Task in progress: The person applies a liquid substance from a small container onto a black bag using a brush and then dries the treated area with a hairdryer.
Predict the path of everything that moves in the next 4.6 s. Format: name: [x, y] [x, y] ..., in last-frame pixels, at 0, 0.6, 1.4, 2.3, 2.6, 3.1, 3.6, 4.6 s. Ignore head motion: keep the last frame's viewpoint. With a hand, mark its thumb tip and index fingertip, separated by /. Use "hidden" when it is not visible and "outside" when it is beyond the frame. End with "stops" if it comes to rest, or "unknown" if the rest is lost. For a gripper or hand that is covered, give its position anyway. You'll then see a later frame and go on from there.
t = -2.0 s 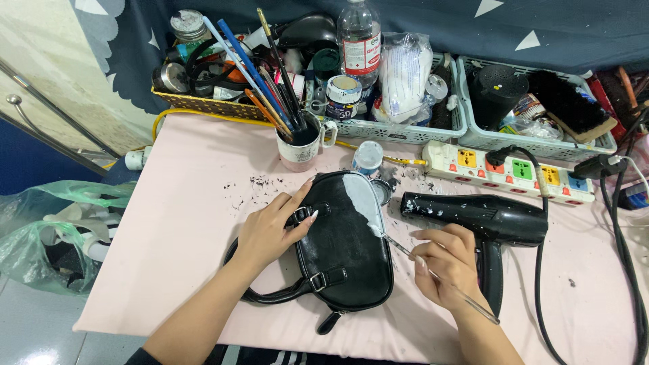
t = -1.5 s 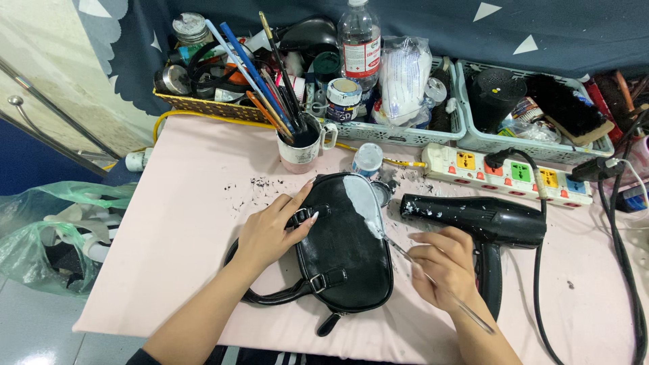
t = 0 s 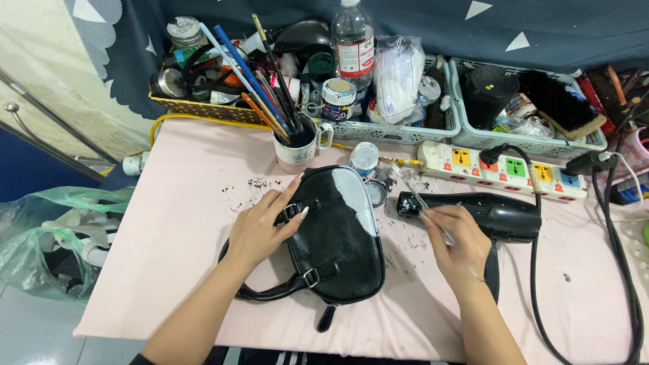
black leather handbag: [335, 235] [337, 236] [333, 235] [332, 236] [331, 236] [332, 231] [335, 234] [321, 229]
thin paintbrush: [434, 219] [470, 233] [400, 283] [396, 288] [400, 288] [406, 239] [411, 246] [385, 263]
left hand: [304, 217]/[298, 177] [305, 219]/[299, 180] [302, 218]/[296, 178] [301, 217]/[294, 177] [302, 216]/[295, 178] [300, 213]/[294, 174] [322, 221]/[314, 189] [469, 261]/[463, 240]
right hand: [427, 219]/[434, 217] [478, 225]/[480, 225] [390, 255]/[401, 261] [396, 255]/[405, 264] [406, 256]/[414, 267] [401, 237]/[399, 224] [412, 251]/[399, 230] [468, 260]/[489, 251]

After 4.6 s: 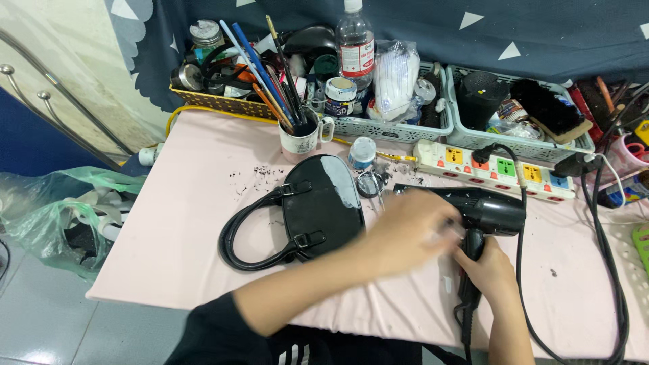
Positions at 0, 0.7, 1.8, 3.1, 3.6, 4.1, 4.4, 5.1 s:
black leather handbag: [322, 208] [336, 217] stops
black hair dryer: [475, 211] [508, 176] [449, 146] [437, 133] [435, 134] [445, 139] [471, 160] [465, 154]
left hand: [454, 239]/[450, 221] [315, 179]/[305, 162] [310, 186]/[309, 161] stops
right hand: [460, 255]/[481, 248] [489, 228]/[508, 215] [463, 195]/[479, 179] [456, 182]/[478, 168] [454, 181]/[474, 165] [458, 187]/[480, 175] [483, 210]/[503, 194] [470, 196]/[492, 182]

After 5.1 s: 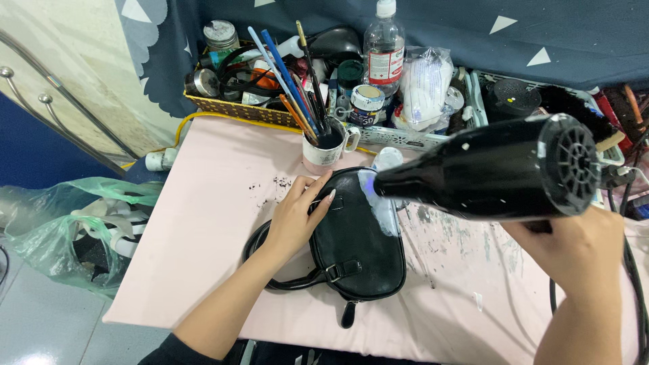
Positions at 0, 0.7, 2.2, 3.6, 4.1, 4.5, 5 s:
black hair dryer: [502, 171] [520, 205] [509, 184] [519, 202] [527, 223] [538, 233] [539, 235]
right hand: [503, 214]/[529, 200] [530, 246]/[552, 231] [499, 210]/[528, 193] [506, 225]/[536, 206] [518, 249]/[545, 226] [531, 261]/[555, 232] [531, 264]/[561, 233]

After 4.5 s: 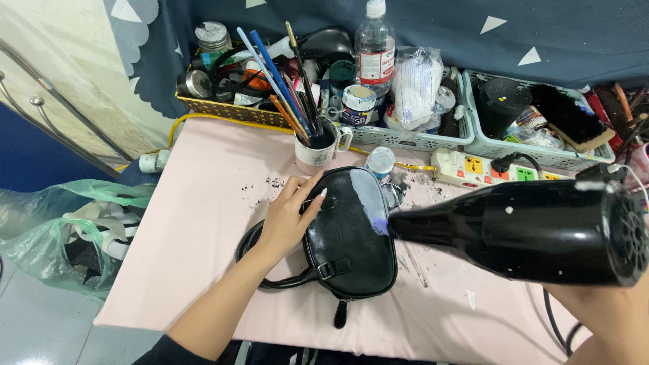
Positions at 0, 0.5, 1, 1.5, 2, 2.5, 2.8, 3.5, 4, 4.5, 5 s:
black hair dryer: [532, 231] [534, 234] [507, 206] [474, 179] [513, 223] [501, 209] [503, 196] [501, 207] [507, 194] [500, 184] [498, 187]
right hand: [525, 260]/[549, 230] [525, 262]/[555, 231] [503, 229]/[529, 211] [480, 206]/[498, 188] [523, 256]/[546, 237] [514, 244]/[536, 223] [510, 228]/[536, 213] [520, 252]/[545, 232] [510, 227]/[538, 210] [502, 211]/[524, 198] [500, 221]/[528, 207]

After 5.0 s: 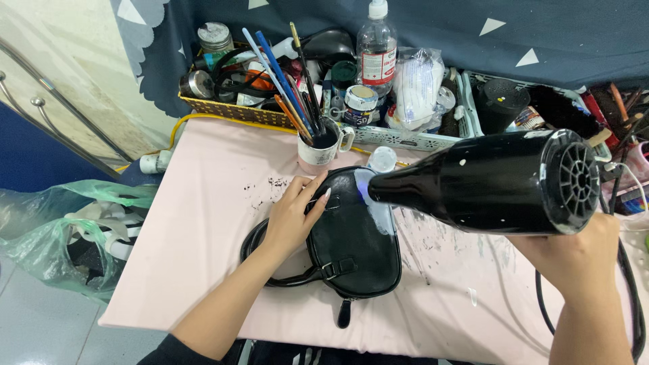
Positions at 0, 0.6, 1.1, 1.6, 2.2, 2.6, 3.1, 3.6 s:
thin paintbrush: [412, 244] [412, 244] [412, 244] [412, 244] [412, 244] [412, 244] [412, 244] [427, 218]
black hair dryer: [497, 184] [499, 180] [497, 193] [499, 186] [498, 201] [479, 201] stops
right hand: [500, 216]/[526, 202] [504, 218]/[532, 203] [513, 236]/[539, 215] [509, 229]/[537, 214] [486, 240]/[494, 238] [469, 234]/[480, 232] [444, 234]/[456, 228] [423, 232]/[416, 231]

